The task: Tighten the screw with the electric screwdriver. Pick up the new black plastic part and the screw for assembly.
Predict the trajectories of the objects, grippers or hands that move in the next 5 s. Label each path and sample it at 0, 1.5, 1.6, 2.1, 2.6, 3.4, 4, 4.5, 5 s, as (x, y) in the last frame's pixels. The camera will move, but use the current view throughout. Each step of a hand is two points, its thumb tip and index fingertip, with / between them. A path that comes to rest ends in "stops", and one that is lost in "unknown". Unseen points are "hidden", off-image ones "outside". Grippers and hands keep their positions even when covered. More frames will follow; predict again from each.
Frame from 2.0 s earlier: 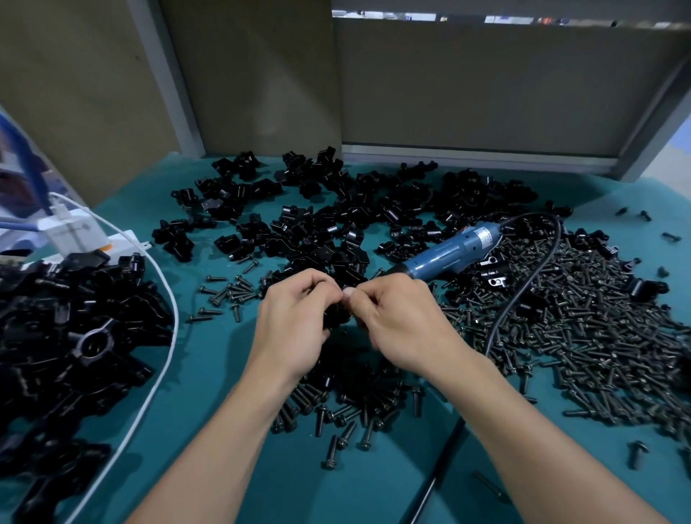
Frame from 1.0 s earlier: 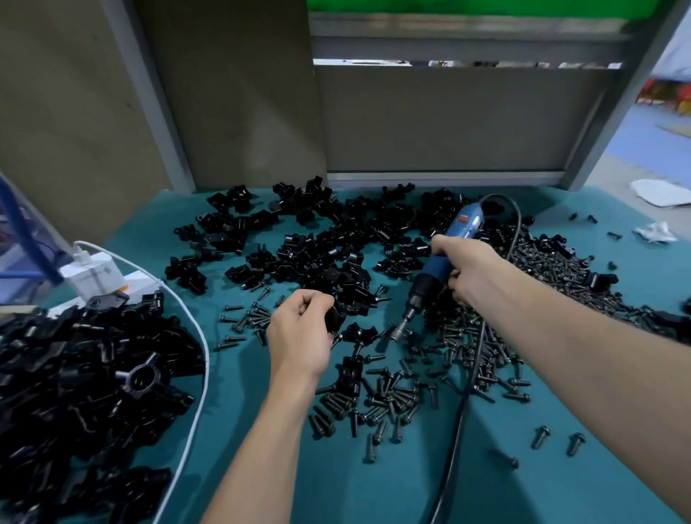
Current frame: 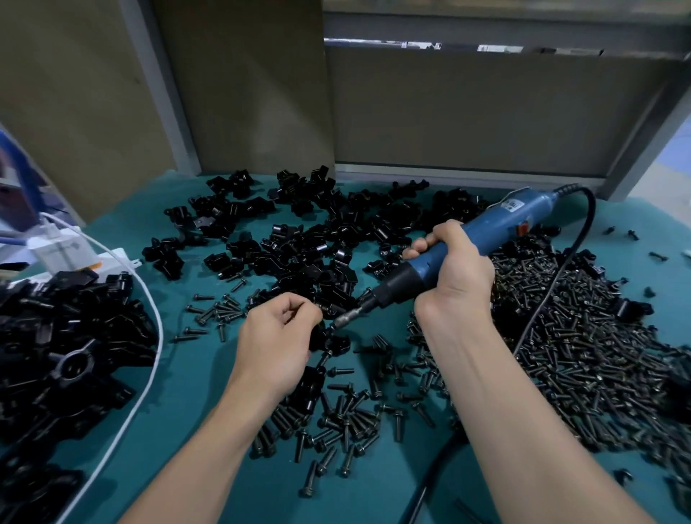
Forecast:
blue electric screwdriver: (453, 251) (456, 237) (466, 236) (465, 249) (436, 273) (412, 281) stops
black plastic clamp assembly: (318, 336) (313, 340) (298, 331) (316, 344) (296, 318) (298, 316) (294, 323) stops
left hand: (313, 308)/(321, 316) (316, 316)/(306, 339) (304, 308)/(302, 328) (320, 346)/(337, 315) (295, 286)/(308, 298) (293, 287)/(306, 293) (295, 290)/(306, 306) (300, 286)/(305, 283) (303, 287)/(308, 287)
right hand: (423, 234)/(444, 229) (415, 227)/(432, 209) (437, 219)/(449, 202) (430, 235)/(442, 234) (429, 264)/(441, 250) (315, 299)/(326, 331) (312, 311)/(322, 336) (428, 260)/(433, 285) (405, 262)/(427, 265)

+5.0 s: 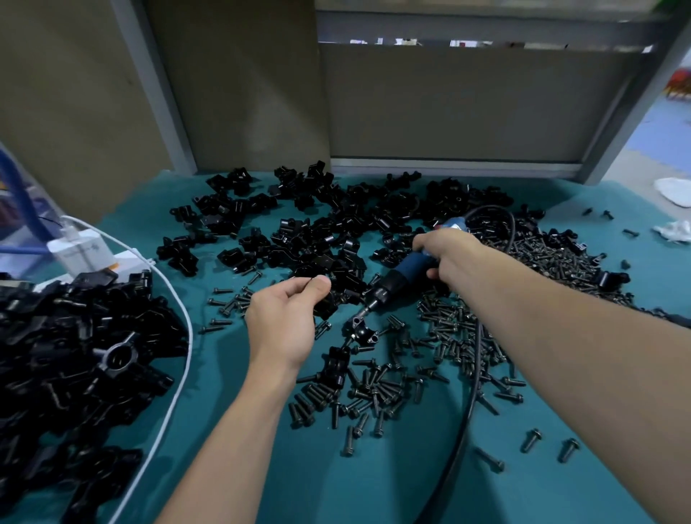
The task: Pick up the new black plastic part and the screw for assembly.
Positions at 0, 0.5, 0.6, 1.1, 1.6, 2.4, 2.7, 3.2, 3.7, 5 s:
blue electric screwdriver: (416, 263) (447, 252) (440, 250) (429, 262) (419, 263) (435, 267) (458, 252) (468, 251) (460, 248) (454, 252)
black plastic clamp assembly: (323, 306) (328, 302) (331, 304) (333, 307) (335, 311) (336, 312) (338, 314) (341, 314) (333, 311) (281, 281)
left hand: (326, 273)/(333, 273) (329, 271)/(334, 266) (334, 272)/(337, 267) (337, 278)/(343, 270) (340, 280)/(348, 275) (341, 284)/(345, 288) (344, 283)/(352, 287) (346, 281)/(351, 289) (336, 284)/(344, 287) (302, 283)/(299, 255)
right hand: (409, 249)/(429, 250) (476, 204)/(448, 222) (471, 205)/(435, 223) (427, 218)/(415, 233) (400, 239)/(403, 235) (458, 201)/(419, 235) (446, 218)/(460, 218) (458, 225)/(474, 222) (450, 223)/(466, 222) (497, 193)/(451, 212)

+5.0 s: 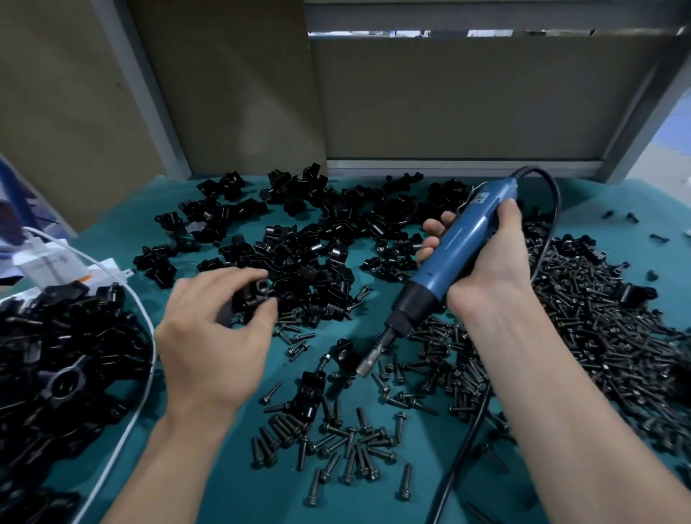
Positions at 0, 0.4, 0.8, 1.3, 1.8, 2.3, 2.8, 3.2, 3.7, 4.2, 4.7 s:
blue electric screwdriver: (445, 265) (438, 262) (427, 271) (396, 281) stops
black plastic clamp assembly: (244, 299) (225, 297) (261, 303) (251, 304) (263, 300) (287, 314) (299, 311) (292, 321) (274, 306) (304, 306) (306, 307)
dark metal screw: hidden hidden hidden hidden hidden hidden hidden hidden hidden (343, 283) (334, 299)
left hand: (270, 300)/(264, 270) (259, 286)/(242, 269) (246, 281)/(263, 286) (226, 281)/(259, 297) (235, 278)/(263, 293) (282, 290)/(291, 303) (310, 355)/(324, 304) (297, 377)/(313, 328) (298, 309)/(289, 295) (333, 324)/(325, 293) (336, 327)/(328, 293)
right hand: (495, 197)/(442, 219) (463, 192)/(435, 217) (451, 243)/(450, 255) (342, 347)/(316, 351) (341, 351)/(329, 363) (386, 331)/(365, 324) (333, 321)/(328, 307) (339, 421)/(342, 392) (321, 390)/(333, 397) (355, 286)/(348, 280) (347, 302)/(341, 302)

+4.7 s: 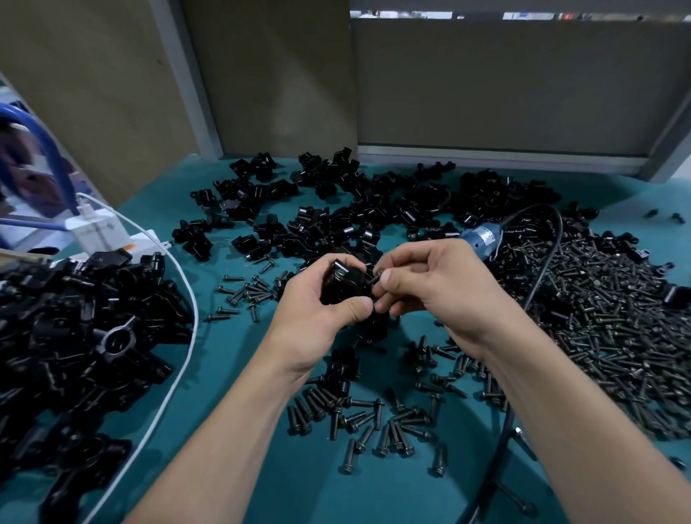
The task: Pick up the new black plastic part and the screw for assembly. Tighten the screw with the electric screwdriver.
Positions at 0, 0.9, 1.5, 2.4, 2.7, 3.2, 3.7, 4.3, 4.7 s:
blue electric screwdriver: (478, 242) (478, 242) (478, 242) (439, 257) (476, 241) (488, 226) (482, 214) (489, 223) (485, 233)
black plastic clamp assembly: (347, 284) (348, 292) (349, 294) (318, 288) (327, 292) (340, 299) (322, 295) (330, 303) (337, 305)
left hand: (375, 306)/(369, 272) (373, 311)/(374, 279) (375, 314)/(376, 283) (341, 293)/(333, 273) (353, 304)/(346, 282) (368, 316)/(360, 294) (345, 318)/(339, 298) (357, 321)/(350, 301) (357, 319)/(357, 295)
right hand: (385, 283)/(380, 282) (379, 278)/(386, 303) (379, 284)/(382, 311) (438, 245)/(451, 256) (453, 226)/(463, 222) (451, 214)/(477, 212) (438, 205)/(465, 195) (442, 211)/(467, 205) (443, 219)/(464, 218)

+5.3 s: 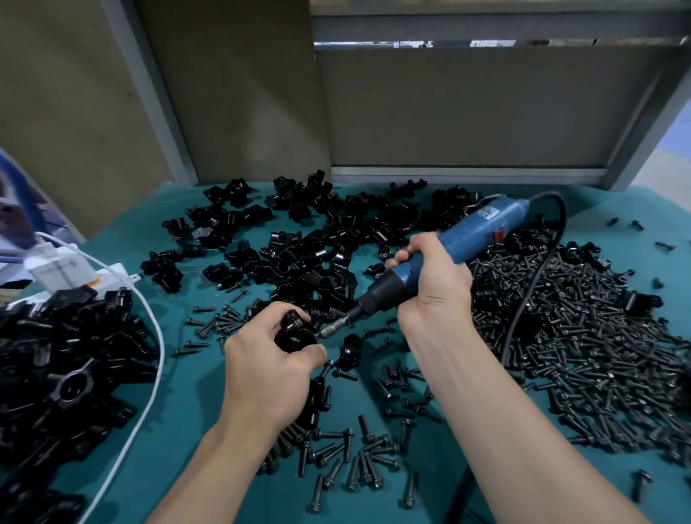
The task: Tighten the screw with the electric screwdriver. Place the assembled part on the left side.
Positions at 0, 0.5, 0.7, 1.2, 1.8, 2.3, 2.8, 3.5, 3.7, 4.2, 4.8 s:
blue electric screwdriver: (434, 261) (437, 249) (436, 250) (435, 251) (435, 254) (432, 259) (429, 264) (427, 264) (427, 265) (426, 264) (466, 241)
black plastic clamp assembly: (295, 333) (297, 335) (297, 336) (296, 336) (295, 335) (296, 335) (296, 336) (296, 337) (296, 337) (299, 339) (267, 330)
left hand: (322, 349)/(312, 327) (323, 354)/(316, 336) (323, 354)/(317, 332) (321, 355)/(316, 334) (321, 355)/(316, 331) (320, 354)/(314, 331) (318, 355)/(314, 329) (320, 356)/(315, 327) (321, 358)/(315, 329) (320, 364)/(318, 341) (285, 344)/(283, 325)
right hand: (401, 245)/(421, 241) (400, 238)/(422, 230) (399, 240)/(423, 231) (398, 239)/(422, 232) (397, 241)/(420, 234) (396, 246)/(418, 241) (394, 249)/(417, 243) (393, 252)/(414, 244) (391, 252)/(413, 246) (394, 251)/(414, 243) (441, 219)/(454, 219)

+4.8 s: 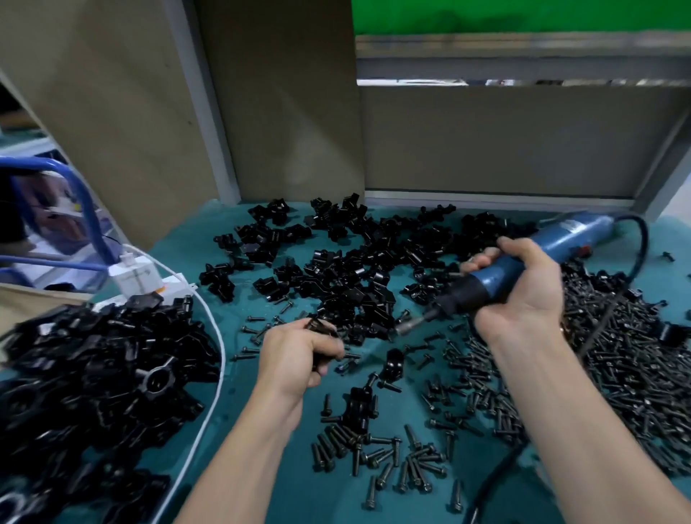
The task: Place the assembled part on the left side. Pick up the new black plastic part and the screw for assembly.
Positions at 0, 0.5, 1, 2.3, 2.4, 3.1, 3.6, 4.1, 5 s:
blue electric screwdriver: (510, 268) (417, 346) (416, 356) stops
black plastic clamp assembly: (321, 340) (234, 335) (30, 352) hidden hidden hidden hidden hidden hidden
black plastic clamp part: hidden hidden hidden (285, 233) (267, 236) (314, 257) (360, 298) (375, 296) (316, 296)
left hand: (337, 354)/(334, 336) (268, 328)/(260, 330) (3, 352)/(8, 336) (302, 295)/(275, 262) (301, 297)/(276, 261) (330, 283)/(298, 241) (341, 271)/(360, 311) (367, 281)/(366, 311) (306, 291)/(321, 282)
right hand: (485, 247)/(495, 248) (402, 327)/(430, 352) (8, 376)/outside (293, 238)/(279, 216) (267, 247)/(261, 221) (319, 262)/(313, 255) (365, 303)/(360, 293) (380, 307)/(378, 302) (400, 266)/(391, 251)

